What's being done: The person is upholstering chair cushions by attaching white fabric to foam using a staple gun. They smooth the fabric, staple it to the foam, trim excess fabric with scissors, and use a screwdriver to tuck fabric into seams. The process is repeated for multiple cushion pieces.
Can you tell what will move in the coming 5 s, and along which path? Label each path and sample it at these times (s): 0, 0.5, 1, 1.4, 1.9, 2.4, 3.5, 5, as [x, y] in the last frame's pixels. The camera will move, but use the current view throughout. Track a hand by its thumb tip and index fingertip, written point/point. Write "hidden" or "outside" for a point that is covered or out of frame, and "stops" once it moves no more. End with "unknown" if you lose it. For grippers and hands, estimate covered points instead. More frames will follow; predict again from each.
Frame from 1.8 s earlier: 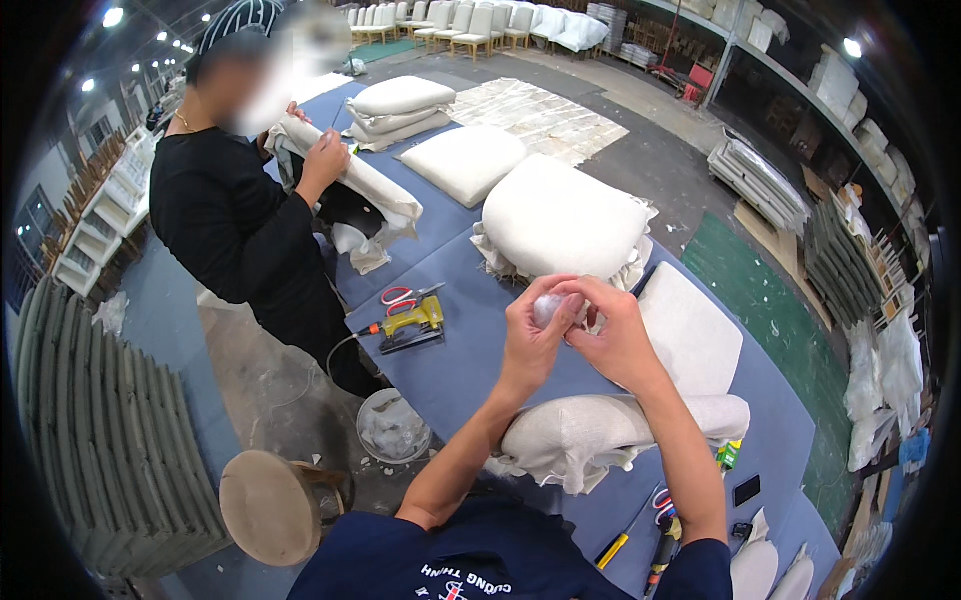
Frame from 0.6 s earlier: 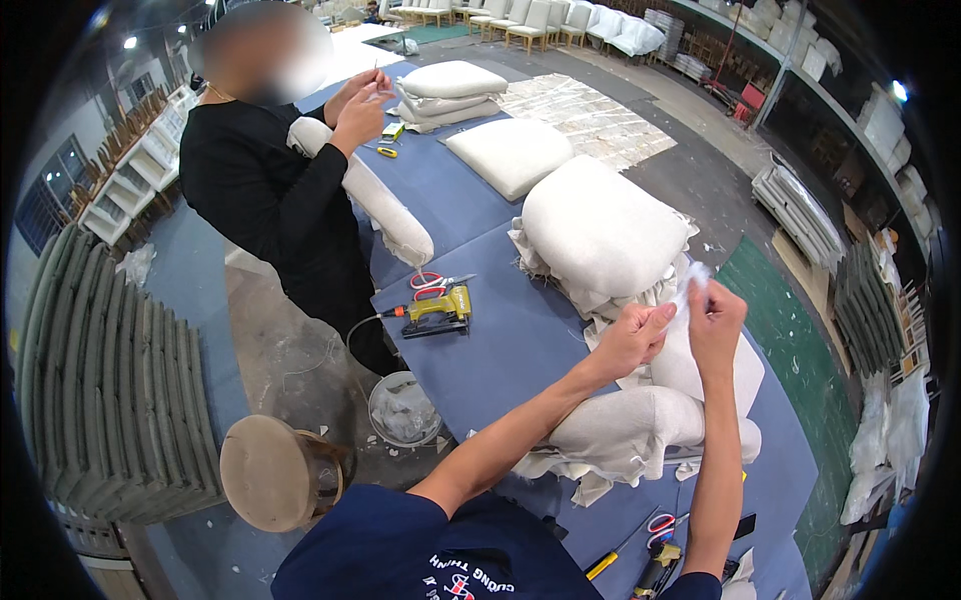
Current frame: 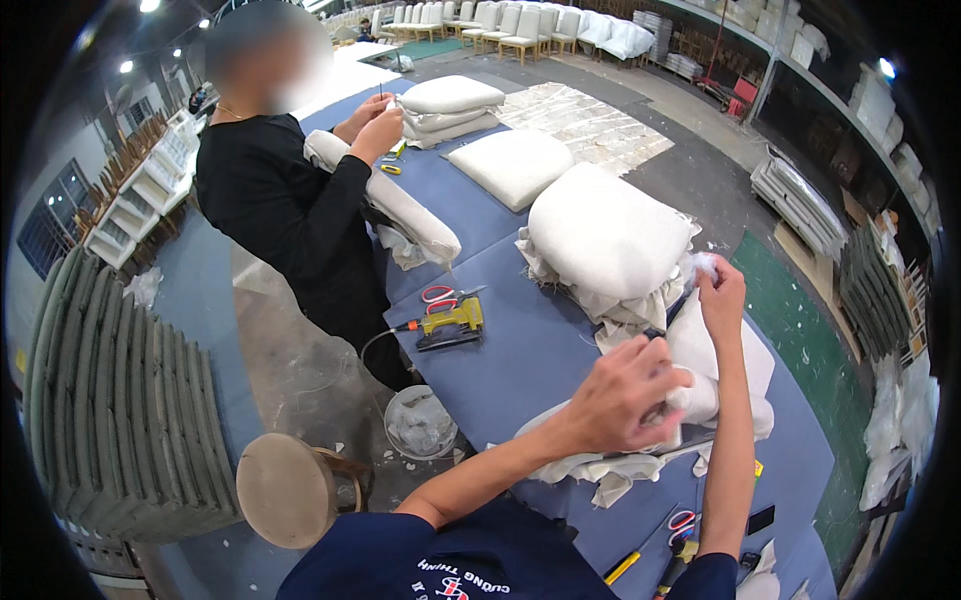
white fabric seat cushion with black backing: [646, 424] [615, 444] [700, 443] [685, 440] [713, 453] [709, 448] [763, 475] [784, 505]
thin metal tucking rod: hidden hidden [700, 494] [700, 494] [700, 494] [700, 494] hidden [722, 447]
tuft of white stuffing: [701, 267] [698, 268] [738, 355] [688, 388] [679, 387] [669, 385] [705, 394] [724, 433]
left hand: [663, 397]/[672, 374] [663, 425]/[685, 407] [670, 354]/[676, 349] [680, 371]/[690, 363] [700, 400]/[711, 398] [677, 370]/[676, 360] [715, 375]/[713, 372] [739, 413]/[732, 411]
right hand: [701, 268]/[698, 264] [699, 268]/[696, 268] [734, 351]/[746, 337] [678, 376]/[684, 374] [698, 445]/[711, 439] [682, 538]/[682, 538] [727, 476]/[730, 466] [721, 461]/[720, 474]

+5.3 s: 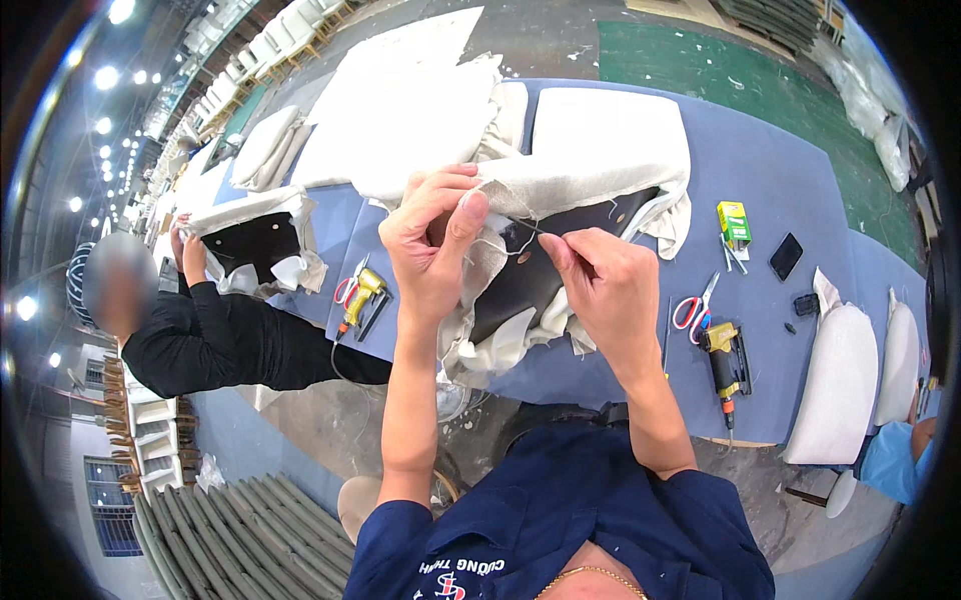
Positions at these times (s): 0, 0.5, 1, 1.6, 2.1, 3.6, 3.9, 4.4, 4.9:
white fabric seat cushion with black backing: [548, 255] [550, 267] [599, 276] [527, 326] [522, 327] [515, 330] [561, 296] [560, 287] [542, 319]
thin metal tucking rod: [535, 229] [561, 253] [638, 328] hidden hidden hidden hidden hidden hidden
left hand: [486, 199]/[484, 203] [517, 257]/[513, 241] [580, 342]/[593, 245] [640, 336]/[612, 234] [633, 341]/[610, 245] [637, 321]/[575, 242] [616, 322]/[565, 245] [601, 323]/[562, 241] [660, 338]/[602, 246]
right hand: [548, 242]/[568, 256] [565, 261]/[589, 268] [630, 331]/[654, 324] [700, 312]/[704, 324] [678, 301]/[681, 293] [674, 312]/[687, 324] [647, 316]/[654, 312] [637, 311]/[649, 301] [699, 336]/[713, 356]

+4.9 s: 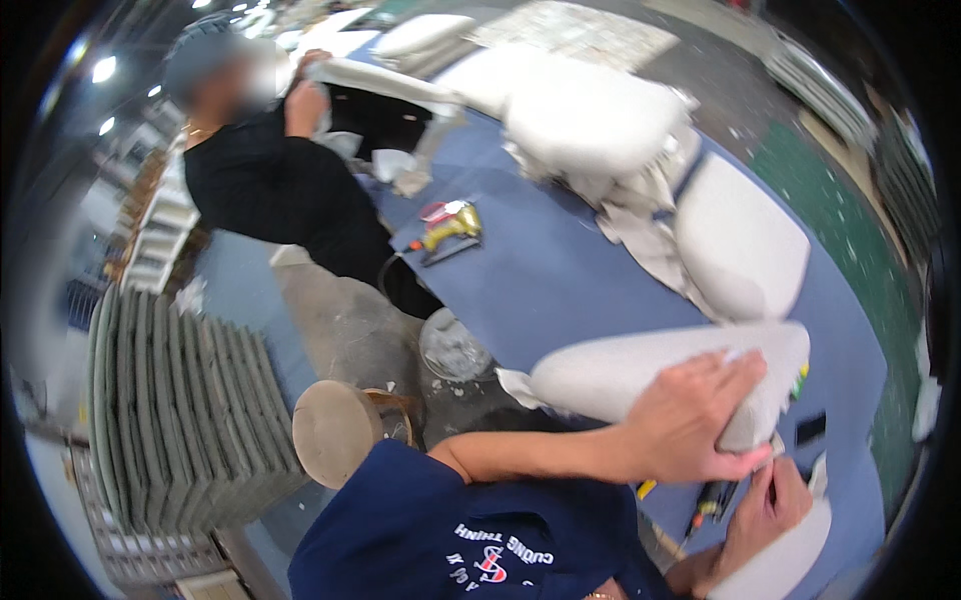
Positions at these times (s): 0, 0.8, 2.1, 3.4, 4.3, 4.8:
white fabric seat cushion with black backing: [668, 378] [731, 392] [763, 433] [752, 423] [757, 400] [721, 382]
tuft of white stuffing: [711, 342] [724, 371] hidden hidden hidden hidden
left hand: [745, 446]/[753, 351] [724, 461]/[759, 386] [719, 528]/[768, 503] [717, 527]/[763, 499] [729, 502]/[777, 464] [728, 459]/[774, 406]
right hand: [762, 458]/[761, 478] [730, 479]/[740, 486] [727, 542]/[734, 542] [726, 527]/[738, 518] [739, 504]/[759, 499] [780, 497]/[780, 495]

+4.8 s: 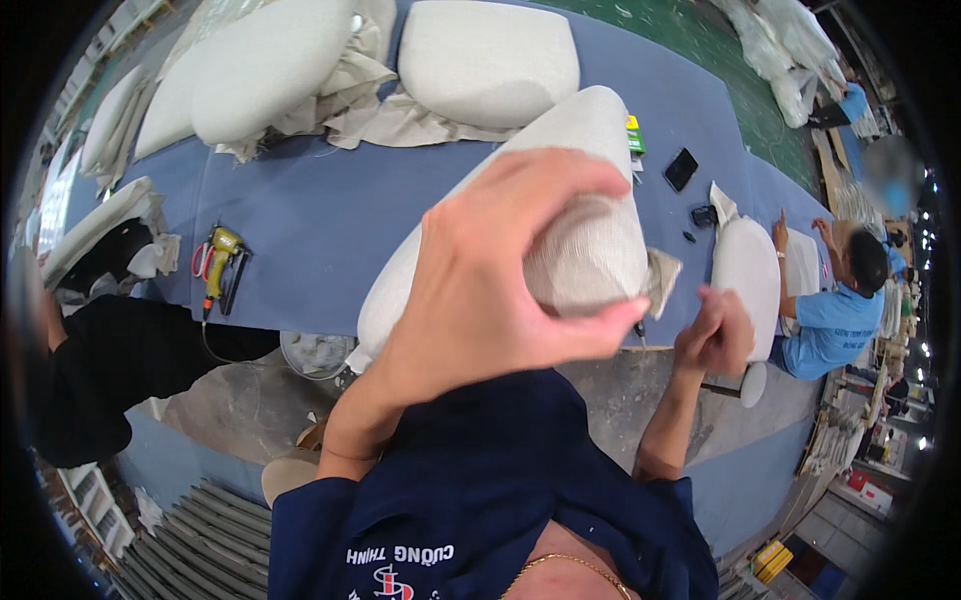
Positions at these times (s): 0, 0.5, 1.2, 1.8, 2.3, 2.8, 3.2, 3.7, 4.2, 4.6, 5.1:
white fabric seat cushion with black backing: [518, 217] [410, 227] [418, 188] [409, 182] [407, 183] [351, 161] [328, 172] [335, 146] [327, 141] [323, 150] [325, 156]
thin metal tucking rod: hidden [406, 41] [263, 29] [278, 19] outside [333, 22] [356, 74] [362, 142] [329, 159] [334, 168] [366, 174]
tuft of white stuffing: hidden hidden hidden hidden hidden outside [321, 134] [305, 104] [306, 115] [335, 122] [348, 123]
left hand: [603, 299]/[620, 202] [566, 344]/[536, 281] [312, 43]/[302, 11] [276, 208]/[235, 174] [297, 223]/[265, 209] [276, 154]/[271, 153] [268, 104]/[269, 115] [261, 112]/[257, 126] [264, 128]/[258, 136] [290, 151]/[282, 149] [308, 158]/[295, 152]
right hand: [708, 281]/[706, 277] [424, 53]/[439, 68] [306, 66]/[313, 58] [299, 46]/[305, 34] [316, 11]/outside outside [311, 132]/[326, 112] [379, 168]/[389, 161] [342, 192]/[350, 187] [334, 196]/[337, 192] [372, 204]/[379, 192]

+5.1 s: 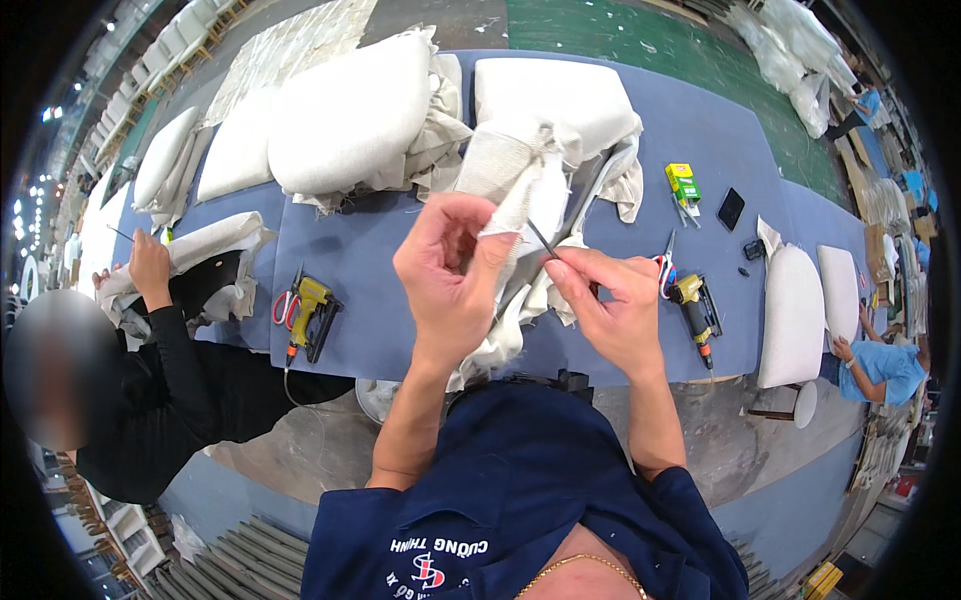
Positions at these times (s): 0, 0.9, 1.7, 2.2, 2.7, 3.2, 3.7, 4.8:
white fabric seat cushion with black backing: [526, 225] [615, 277] [638, 263] [646, 264] [646, 267] [646, 266] [644, 261] [621, 254]
left hand: [510, 225]/[495, 217] [676, 284]/[707, 227] [692, 314]/[722, 279] [696, 323]/[729, 292] [663, 321]/[705, 285] [663, 320]/[707, 286] [659, 316]/[704, 281] [659, 323]/[689, 290]
right hand: [550, 266]/[552, 256] [665, 327]/[674, 341] [685, 369]/[688, 372] [684, 363]/[687, 372] [658, 364]/[664, 372] [655, 367]/[662, 369] [652, 360]/[654, 353] [657, 364]/[662, 375]

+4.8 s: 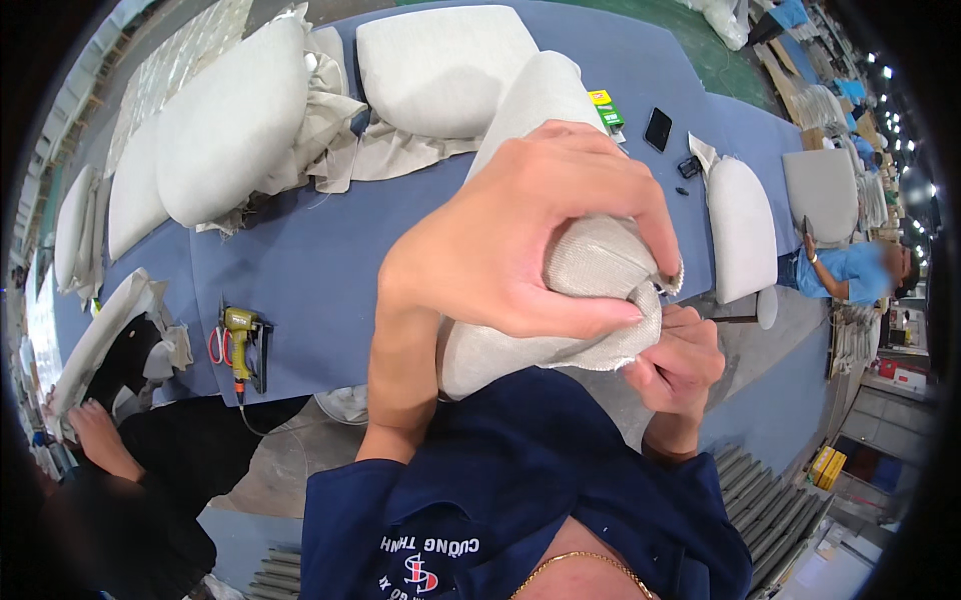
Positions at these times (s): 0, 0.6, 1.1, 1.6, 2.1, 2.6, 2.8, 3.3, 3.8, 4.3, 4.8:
white fabric seat cushion with black backing: [548, 232] [538, 244] [528, 242] [535, 251] [562, 251] [547, 247] [573, 230] [479, 204] [466, 238] [483, 250] [493, 228]
thin metal tucking rod: hidden hidden hidden hidden hidden hidden hidden [564, 278] [561, 266] [565, 220] [583, 215]
left hand: [612, 310]/[646, 267] [611, 319]/[649, 279] [606, 339]/[642, 304] [601, 343]/[647, 301] [623, 346]/[678, 298] [591, 352]/[646, 298] [545, 344]/[602, 274] [286, 313]/[285, 253] [483, 297]/[389, 263] [484, 252]/[403, 170] [500, 194]/[447, 122]
right hand: [615, 345]/[622, 354] [617, 351]/[615, 338] [611, 369]/[610, 354] [626, 381]/[621, 364] [657, 381]/[655, 364] [627, 388]/[624, 367] [580, 383]/[580, 366] [574, 294]/[567, 308] [567, 273]/[570, 280] [562, 246]/[562, 254] [580, 162]/[592, 104]

